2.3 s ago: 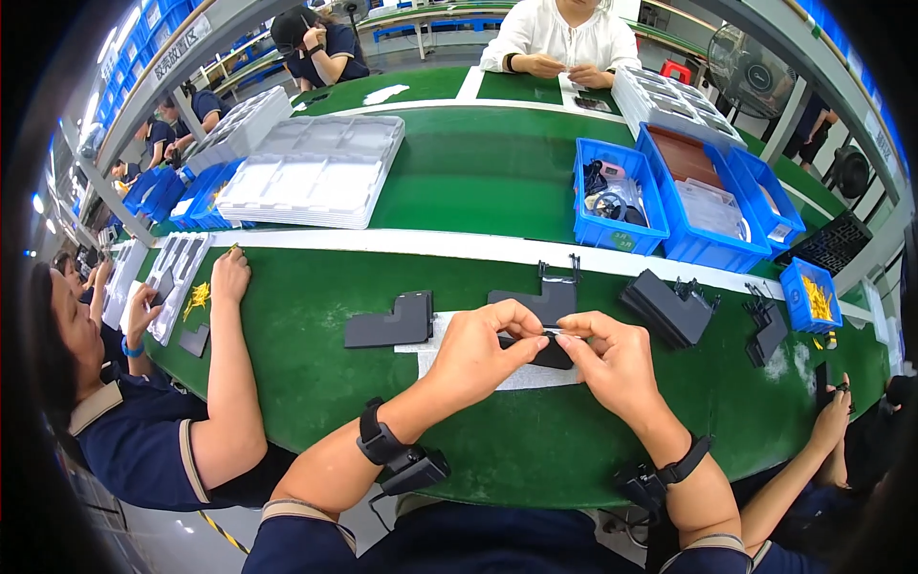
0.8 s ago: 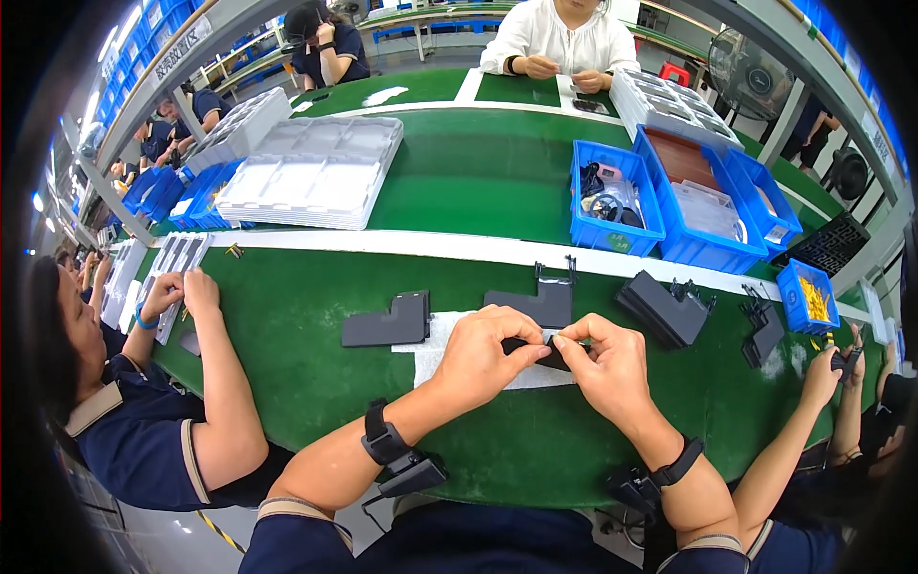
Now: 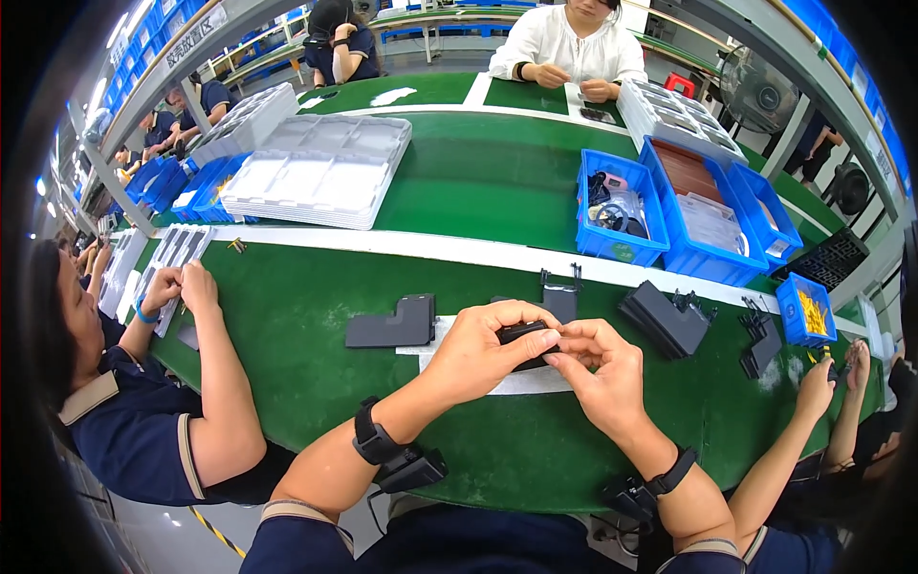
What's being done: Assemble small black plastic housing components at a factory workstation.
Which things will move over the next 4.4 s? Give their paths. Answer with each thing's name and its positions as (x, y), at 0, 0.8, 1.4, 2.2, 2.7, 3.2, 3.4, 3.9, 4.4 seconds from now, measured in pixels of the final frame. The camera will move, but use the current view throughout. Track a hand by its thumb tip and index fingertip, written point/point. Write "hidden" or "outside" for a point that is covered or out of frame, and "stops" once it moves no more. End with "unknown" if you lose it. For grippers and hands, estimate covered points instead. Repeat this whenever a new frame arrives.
black L-shaped plastic housing: (526, 344) (506, 349) (391, 327) stops
black L-shaped plastic housing: (554, 300) (554, 300) (554, 300) (539, 325) (537, 349) (536, 353) (532, 351) (541, 352) (544, 354)
left hand: (551, 339)/(552, 321) (529, 332)/(530, 320) (488, 321)/(484, 280) (517, 342)/(527, 314) (543, 342)/(541, 327) (541, 340)/(544, 329) (536, 330)/(541, 323) (543, 339)/(539, 334) (546, 346)/(541, 338)
right hand: (549, 354)/(558, 328) (542, 362)/(539, 355) (553, 346)/(549, 341) (579, 325)/(601, 294) (562, 344)/(563, 335) (579, 344)/(569, 331) (587, 340)/(569, 327) (572, 344)/(573, 337) (573, 345)/(576, 341)

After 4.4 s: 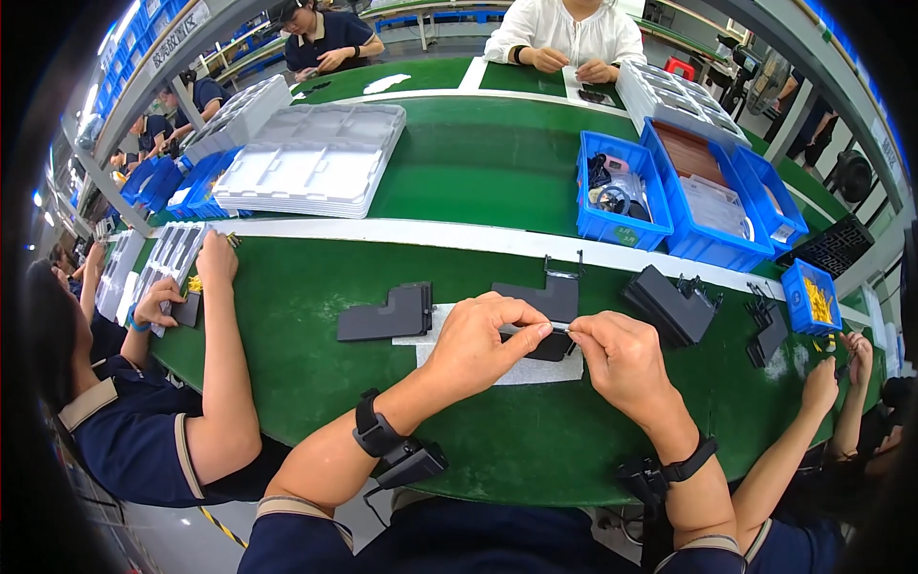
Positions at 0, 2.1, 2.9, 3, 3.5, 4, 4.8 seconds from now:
black L-shaped plastic housing: (545, 343) (546, 351) (545, 351) (543, 351) (546, 352) (548, 345) (522, 322)
left hand: (548, 333)/(543, 325) (547, 346)/(538, 338) (551, 360)/(555, 336) (554, 359)/(551, 332) (553, 352)/(543, 340) (556, 349)/(557, 295) (558, 319)/(558, 311)

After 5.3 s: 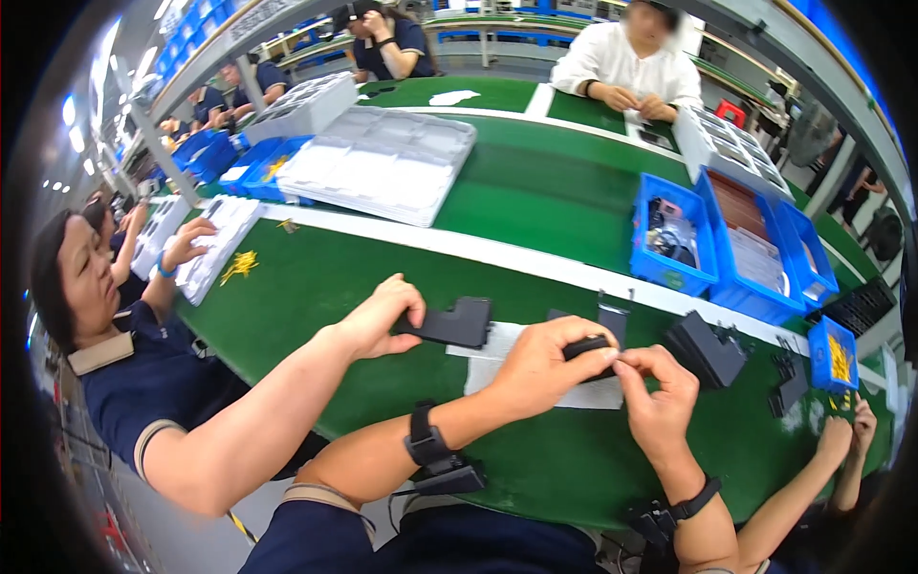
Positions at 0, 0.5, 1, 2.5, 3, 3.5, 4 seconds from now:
black L-shaped plastic housing: (588, 354) (537, 337) (447, 316) stops
black L-shaped plastic housing: (602, 321) (602, 321) (602, 321) (588, 364) (588, 366) (592, 368) (579, 363)
left hand: (610, 355)/(610, 349) (565, 318)/(566, 308) (552, 341)/(551, 306) (585, 348)/(591, 344) (587, 354)/(584, 350) (598, 353)/(596, 343) (591, 356)/(584, 349)
right hand: (619, 363)/(623, 360) (613, 367)/(612, 351) (625, 349)/(643, 319) (630, 360)/(620, 349) (623, 362)/(620, 348) (622, 358)/(621, 357) (605, 364)/(609, 354)

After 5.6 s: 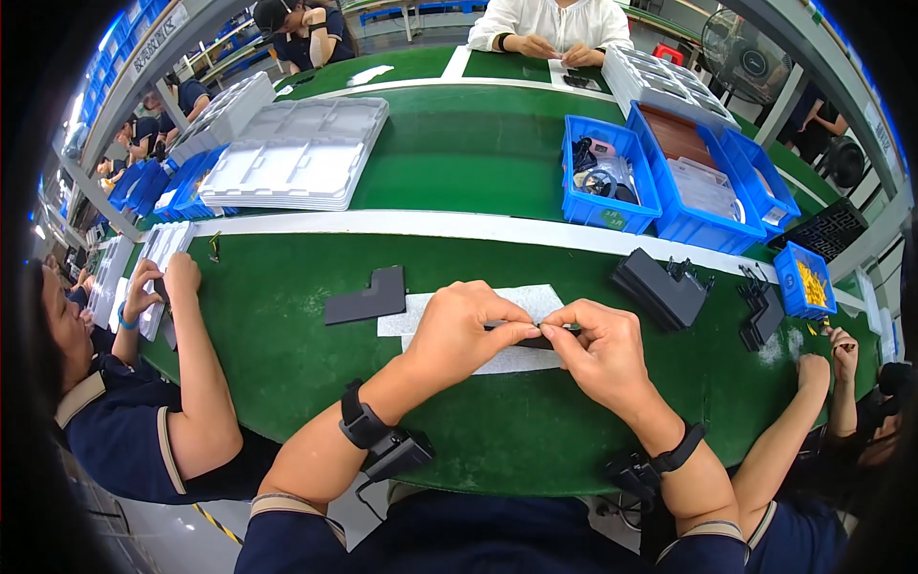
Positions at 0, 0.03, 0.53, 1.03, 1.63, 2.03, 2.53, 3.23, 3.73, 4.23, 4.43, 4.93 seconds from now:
black L-shaped plastic housing: (528, 339) (528, 339) (530, 335) (537, 335) (540, 340) (523, 313) (514, 320) (376, 296) stops
left hand: (525, 333)/(524, 318) (527, 334)/(527, 319) (536, 346)/(531, 326) (541, 337)/(533, 322) (547, 343)/(547, 310) (529, 321)/(527, 276) (535, 309)/(534, 302) (413, 249)/(404, 232) (530, 323)/(532, 299) (558, 330)/(560, 313) (555, 339)/(559, 323) (542, 339)/(547, 320)
right hand: (546, 333)/(549, 332) (547, 331)/(550, 330) (551, 323)/(553, 323) (559, 322)/(563, 323) (558, 329)/(558, 326) (541, 329)/(549, 292) (547, 323)/(552, 317) (581, 302)/(589, 276) (632, 296)/(630, 226) (650, 296)/(640, 237) (647, 297)/(633, 238) (633, 296)/(626, 232)

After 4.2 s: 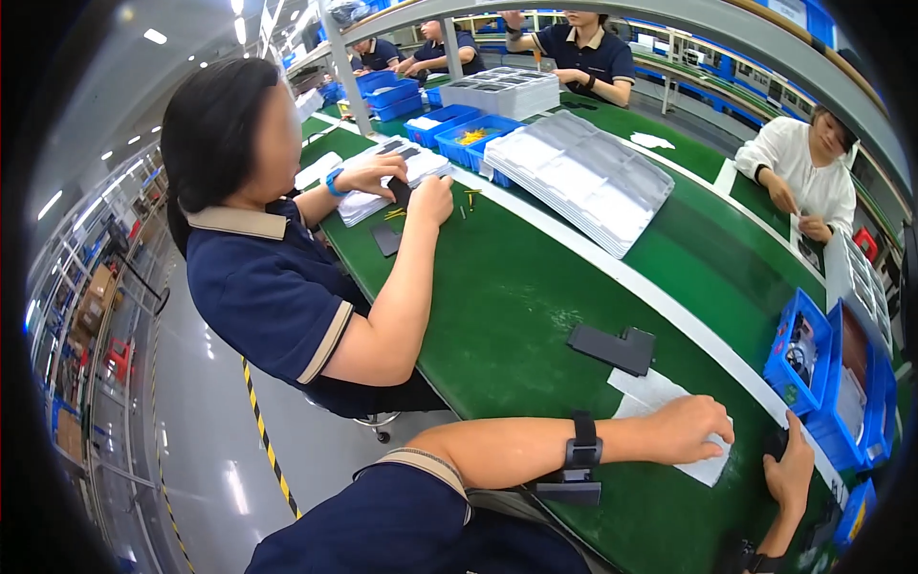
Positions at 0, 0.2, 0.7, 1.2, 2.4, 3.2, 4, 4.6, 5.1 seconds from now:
black L-shaped plastic housing: (779, 443) (779, 443) (779, 443) (779, 443) (784, 442) (724, 446) stops
left hand: (715, 453)/(723, 441) (708, 459)/(717, 448) (701, 453)/(712, 441) (699, 451)/(707, 439) (705, 451)/(713, 439) (717, 450)/(730, 437) (709, 436)/(720, 417) (719, 410)/(718, 411) (714, 431)/(714, 423)
right hand: (772, 465)/(793, 414) (770, 464)/(789, 412) (763, 458)/(790, 405) (763, 462)/(794, 422) (773, 454)/(795, 432) (711, 465)/(736, 422) (723, 442)/(727, 434) (737, 447)/(735, 433) (731, 446)/(733, 442)

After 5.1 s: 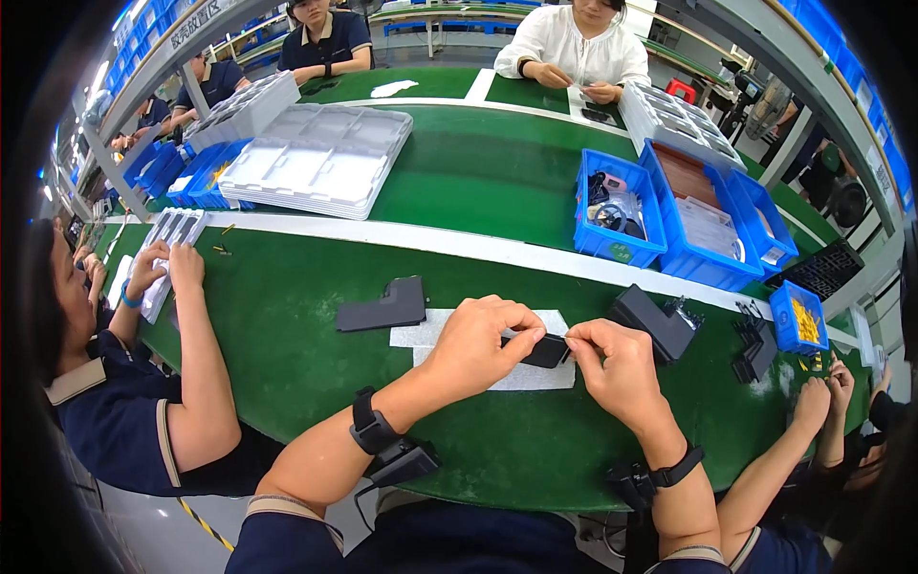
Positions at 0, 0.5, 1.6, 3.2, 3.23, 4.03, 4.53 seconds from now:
black L-shaped plastic housing: (539, 349) (545, 349) (540, 354) (541, 353) (540, 353) (540, 348) (518, 333)
left hand: (539, 337)/(537, 328) (550, 345)/(548, 333) (553, 350)/(547, 334) (547, 365)/(548, 336) (547, 366)/(547, 333) (536, 351)/(537, 313) (544, 327)/(541, 326)
right hand: (570, 342)/(571, 337) (566, 347)/(568, 340) (560, 355)/(560, 345) (559, 339)/(560, 340) (558, 338)/(559, 339) (552, 344)/(557, 320) (545, 344)/(555, 332)

